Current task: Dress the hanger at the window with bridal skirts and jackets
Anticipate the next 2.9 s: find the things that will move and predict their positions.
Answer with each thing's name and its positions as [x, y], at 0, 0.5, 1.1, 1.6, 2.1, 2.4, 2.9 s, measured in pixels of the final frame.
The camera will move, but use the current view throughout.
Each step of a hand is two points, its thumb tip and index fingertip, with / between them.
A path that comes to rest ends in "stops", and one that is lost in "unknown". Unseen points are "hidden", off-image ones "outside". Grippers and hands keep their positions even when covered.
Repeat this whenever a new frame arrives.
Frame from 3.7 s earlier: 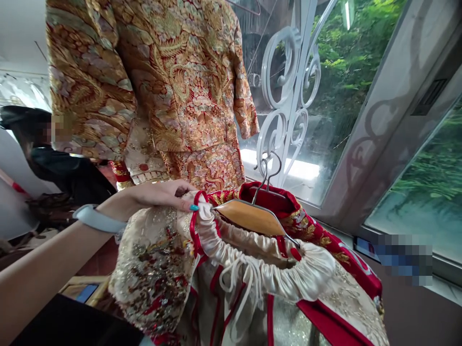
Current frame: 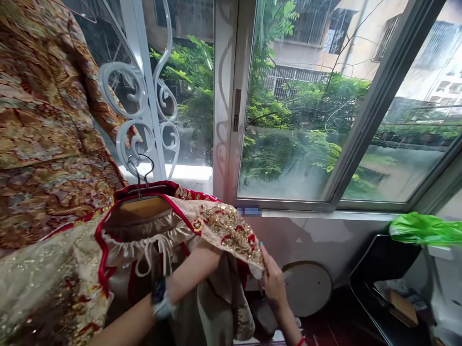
cream and gold sequined bridal jacket with red trim: [199, 231] [206, 243] [211, 260] [205, 263] [195, 264] [192, 258] [178, 276]
left hand: [220, 249]/[231, 243] [200, 235]/[227, 214] [213, 218]/[230, 216] [210, 225]/[217, 239] [194, 257]/[205, 248] [227, 303]/[212, 281] [180, 290]/[187, 281]
right hand: [266, 263]/[261, 244] [247, 289]/[253, 260] [213, 345]/[208, 297] [238, 232]/[235, 229] [252, 248]/[249, 251] [247, 246]/[249, 224] [213, 224]/[204, 206]

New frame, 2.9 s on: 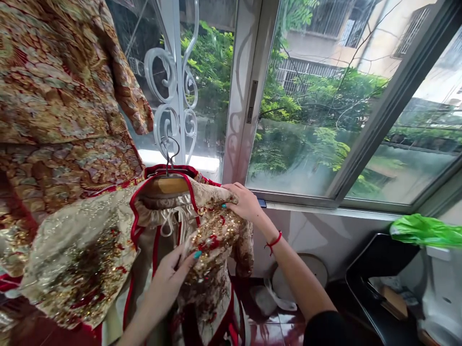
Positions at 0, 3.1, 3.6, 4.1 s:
cream and gold sequined bridal jacket with red trim: [199, 245] [200, 238] [205, 227] [207, 232]
right hand: [227, 205]/[221, 189] [203, 266]/[200, 268] [213, 249]/[206, 234] [228, 194]/[223, 184]

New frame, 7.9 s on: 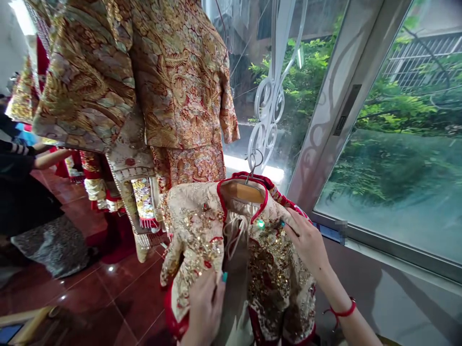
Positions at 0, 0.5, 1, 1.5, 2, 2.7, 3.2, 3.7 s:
left hand: [216, 276]/[221, 277] [224, 258]/[224, 259] [182, 290]/[175, 288] unknown
right hand: [286, 223]/[285, 209] [288, 219]/[289, 204] [270, 294]/[273, 297] unknown

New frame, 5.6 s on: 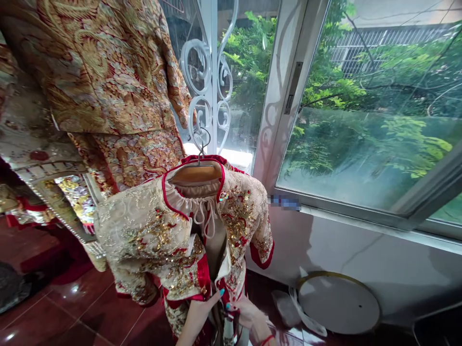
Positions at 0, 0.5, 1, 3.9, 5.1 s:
left hand: [220, 290]/[217, 284] [196, 290]/[195, 307] [192, 303]/[189, 313] [201, 314]/[199, 319] [185, 320]/[188, 318]
right hand: [224, 305]/[224, 298] [218, 314]/[218, 302] [210, 302]/[211, 298] unknown

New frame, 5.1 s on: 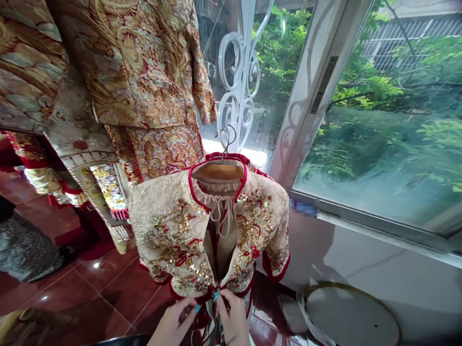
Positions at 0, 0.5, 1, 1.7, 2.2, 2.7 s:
left hand: [201, 311]/[202, 310] [210, 288]/[217, 291] [214, 299]/[220, 299] [213, 286]/[220, 285] [213, 272]/[208, 271] [214, 248]/[217, 252]
right hand: [216, 292]/[214, 304] [217, 295]/[211, 301] [219, 298]/[213, 296] [218, 278]/[218, 294] [216, 264]/[218, 281] [218, 225]/[218, 240]

